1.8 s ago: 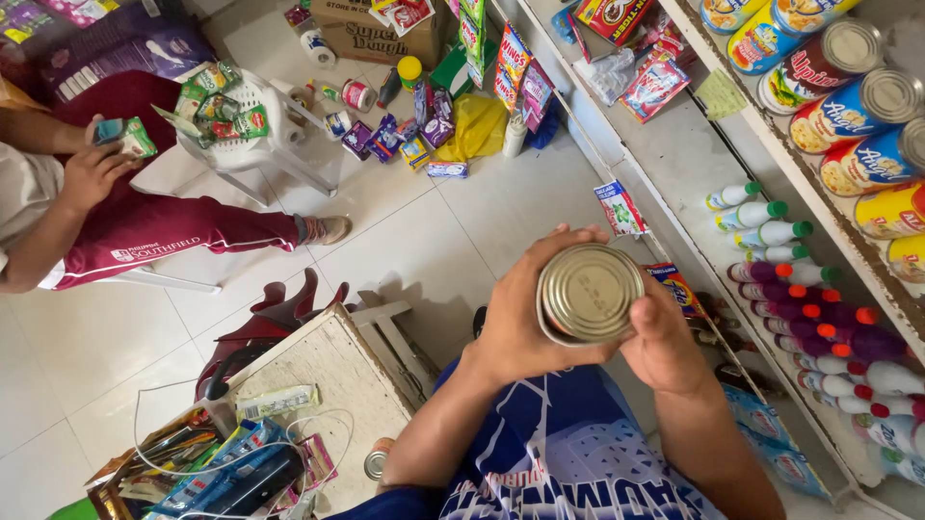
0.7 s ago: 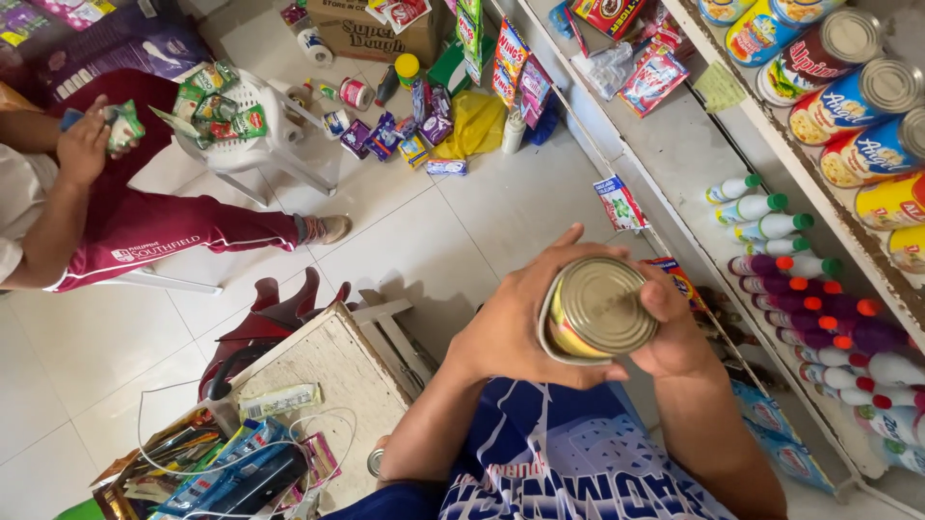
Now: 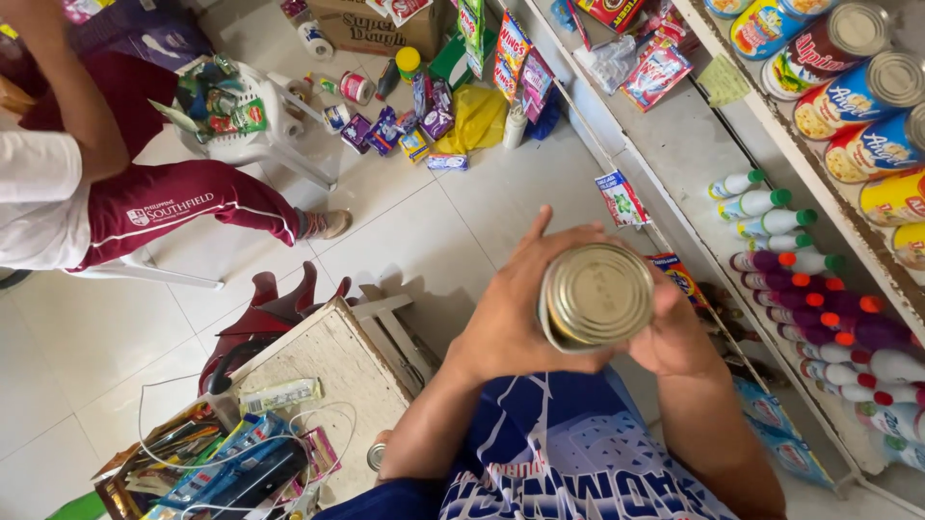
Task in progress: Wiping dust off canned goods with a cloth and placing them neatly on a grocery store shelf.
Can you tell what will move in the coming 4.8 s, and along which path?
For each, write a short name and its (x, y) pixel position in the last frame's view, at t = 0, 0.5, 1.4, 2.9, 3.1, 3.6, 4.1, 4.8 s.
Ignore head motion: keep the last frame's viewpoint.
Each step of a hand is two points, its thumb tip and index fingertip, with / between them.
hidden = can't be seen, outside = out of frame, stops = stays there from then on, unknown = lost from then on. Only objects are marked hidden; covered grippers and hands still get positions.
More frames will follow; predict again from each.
yellow and orange labeled tin can: (596, 296) (597, 292) (612, 293) (659, 259) (638, 285) (617, 291) (621, 283) (626, 294)
blue and gray cloth: (548, 318) (549, 311) (562, 298) (570, 279) (560, 299) (548, 294) (546, 290) (554, 297)
left hand: (610, 348)/(600, 243) (618, 354)/(597, 226) (572, 332)/(570, 210) (539, 243)/(595, 212) (539, 246)/(594, 246) (528, 240)/(590, 212) (529, 240)/(589, 222) (538, 240)/(598, 225)
right hand: (666, 295)/(583, 245) (572, 365)/(579, 260) (631, 359)/(594, 264) (612, 294)/(718, 229) (588, 319)/(695, 253) (567, 337)/(669, 268) (570, 325)/(676, 259) (572, 343)/(683, 271)

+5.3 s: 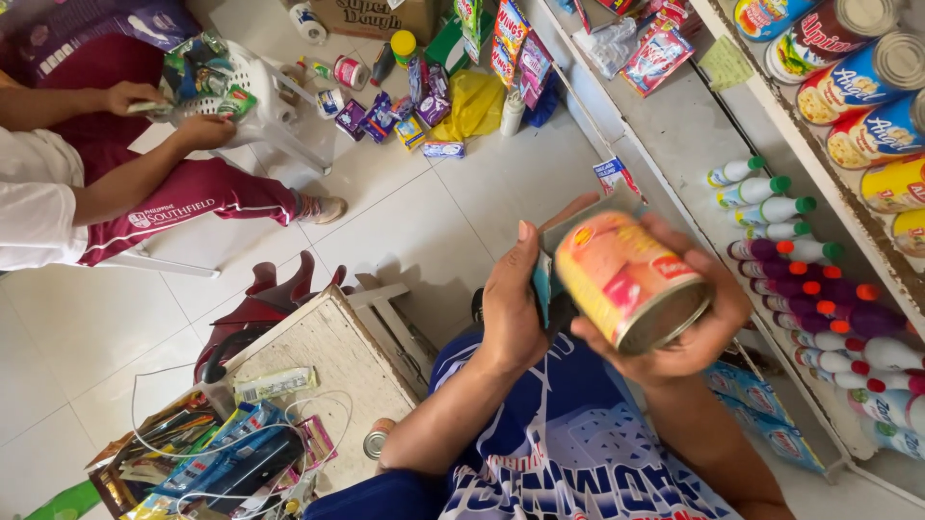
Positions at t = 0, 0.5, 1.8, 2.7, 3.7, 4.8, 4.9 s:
yellow and orange labeled tin can: (630, 282) (623, 287) (642, 265) (638, 274) (601, 283) (576, 255) (588, 245)
blue and gray cloth: (549, 280) (548, 286) (552, 267) (543, 269) (524, 274) (501, 288) (516, 293)
left hand: (530, 224)/(593, 204) (535, 231)/(603, 220) (518, 226)/(583, 205) (504, 228)/(572, 203) (490, 234)/(546, 202) (455, 249)/(511, 220) (476, 261)/(529, 231)
right hand: (575, 326)/(694, 257) (563, 326)/(683, 263) (602, 302)/(697, 239) (592, 317)/(695, 253) (571, 317)/(670, 207) (547, 291)/(649, 148) (557, 283)/(680, 134)

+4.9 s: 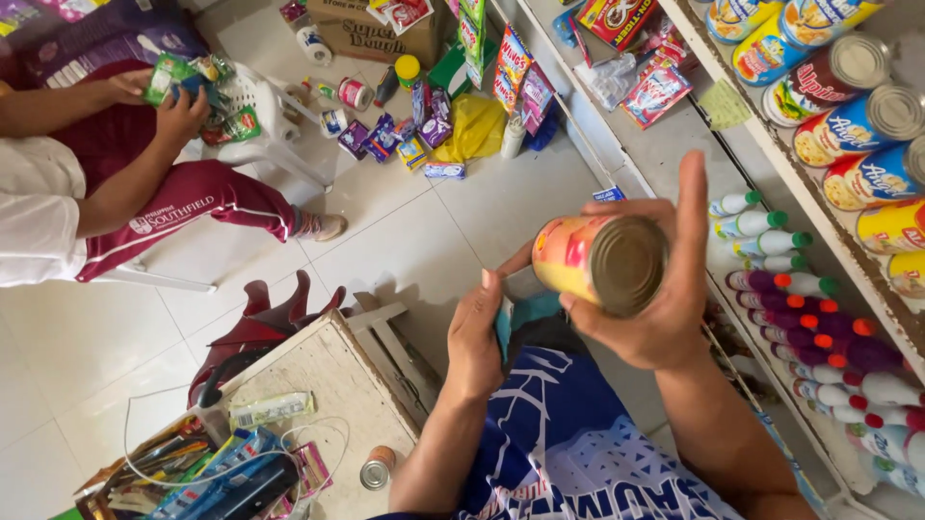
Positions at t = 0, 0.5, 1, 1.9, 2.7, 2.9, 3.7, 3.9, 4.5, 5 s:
yellow and orange labeled tin can: (600, 261) (560, 290) (599, 285) (604, 289) (563, 299) (575, 298) (622, 265) (595, 308) (661, 329) (629, 327)
blue and gray cloth: (526, 306) (494, 272) (565, 256) (561, 257) (526, 307) (540, 299) (584, 216) (572, 248) (653, 261) (620, 266)
left hand: (489, 273)/(540, 246) (494, 319)/(524, 246) (559, 338)/(565, 243) (578, 314)/(544, 237) (565, 353)/(494, 295) (529, 361)/(522, 264) (583, 303)/(573, 211) (517, 301)/(590, 227) (612, 351)/(649, 261) (568, 340)/(622, 253)
right hand: (567, 298)/(692, 160) (531, 330)/(597, 202) (560, 329)/(621, 234) (608, 342)/(588, 241) (561, 337)/(561, 248) (584, 353)/(570, 249) (638, 318)/(649, 226) (625, 349)/(608, 262) (635, 388)/(698, 283) (618, 391)/(651, 279)

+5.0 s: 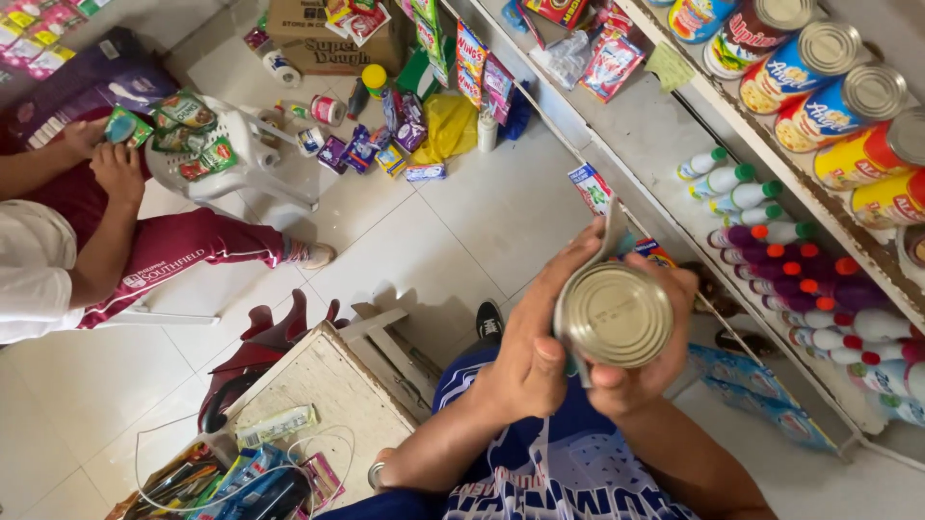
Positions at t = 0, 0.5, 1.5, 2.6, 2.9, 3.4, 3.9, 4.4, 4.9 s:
yellow and orange labeled tin can: (614, 315) (578, 329) (586, 310) (599, 301) (618, 287) (605, 261) (613, 270) (620, 265) (571, 291)
blue and gray cloth: (593, 260) (577, 266) (561, 259) (561, 257) (571, 272) (555, 257) (559, 259) (567, 256) (531, 267)
left hand: (549, 341)/(595, 245) (510, 338)/(573, 252) (519, 333)/(558, 224) (554, 344)/(543, 223) (584, 358)/(564, 247) (573, 332)/(548, 234) (567, 344)/(549, 229) (576, 346)/(556, 232) (497, 301)/(520, 225)
right hand: (611, 380)/(631, 263) (560, 393)/(598, 274) (614, 371)/(614, 257) (642, 349)/(603, 239) (677, 336)/(637, 224) (594, 325)/(627, 199) (623, 328)/(646, 211) (632, 323)/(652, 209) (560, 356)/(590, 236)

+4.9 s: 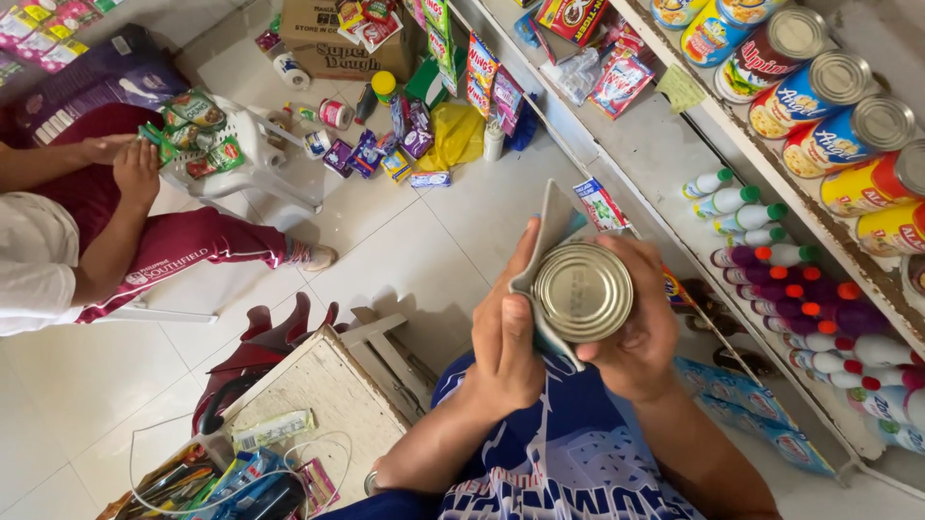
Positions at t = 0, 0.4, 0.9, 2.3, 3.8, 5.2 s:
yellow and orange labeled tin can: (581, 293) (567, 299) (561, 318) (561, 305) (584, 300) (628, 278)
blue and gray cloth: (543, 267) (540, 274) (536, 282) (536, 259) (555, 274) (585, 247)
left hand: (509, 299)/(533, 226) (508, 315)/(521, 222) (511, 299)/(549, 239) (554, 274)/(538, 208) (574, 286)/(560, 206) (616, 319)/(625, 259)
right hand: (569, 357)/(601, 240) (547, 353)/(589, 248) (537, 381)/(581, 273) (529, 346)/(583, 268) (537, 345)/(604, 259) (597, 301)/(638, 227)

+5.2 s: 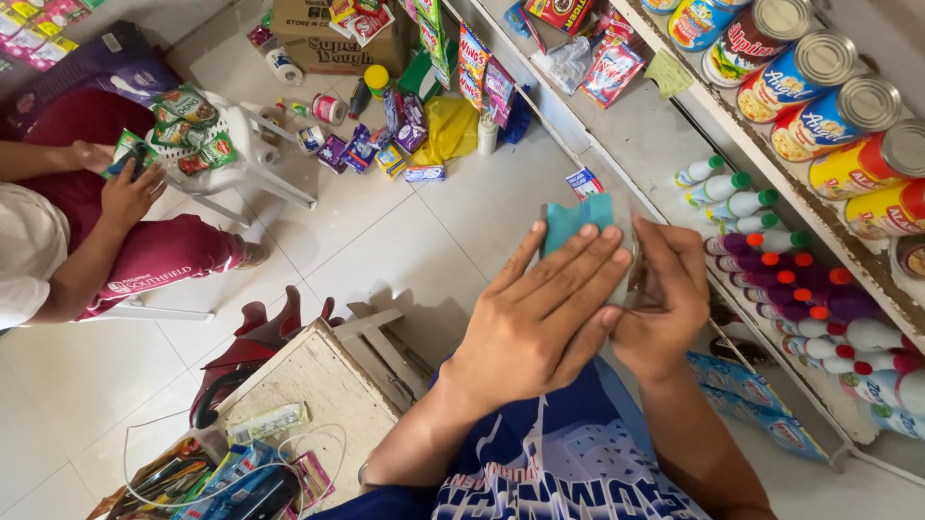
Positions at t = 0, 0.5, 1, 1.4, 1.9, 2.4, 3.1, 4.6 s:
yellow and orange labeled tin can: (624, 270) (620, 254) (618, 250) (606, 275) (609, 262) (611, 270) (597, 258) (597, 284)
blue and gray cloth: (581, 238) (573, 237) (559, 248) (574, 230) (578, 222) (604, 234) (560, 215) (559, 278)
left hand: (612, 311)/(622, 250) (604, 307)/(603, 246) (604, 323)/(616, 268) (596, 289)/(609, 252) (585, 286)/(596, 241) (593, 313)/(596, 228) (546, 261)/(558, 205) (546, 276)/(577, 220)
right hand: (594, 294)/(635, 219) (590, 290)/(645, 220) (597, 282)/(647, 219) (573, 301)/(618, 239) (577, 310)/(637, 228) (581, 317)/(635, 232) (561, 311)/(632, 219) (567, 340)/(626, 242)

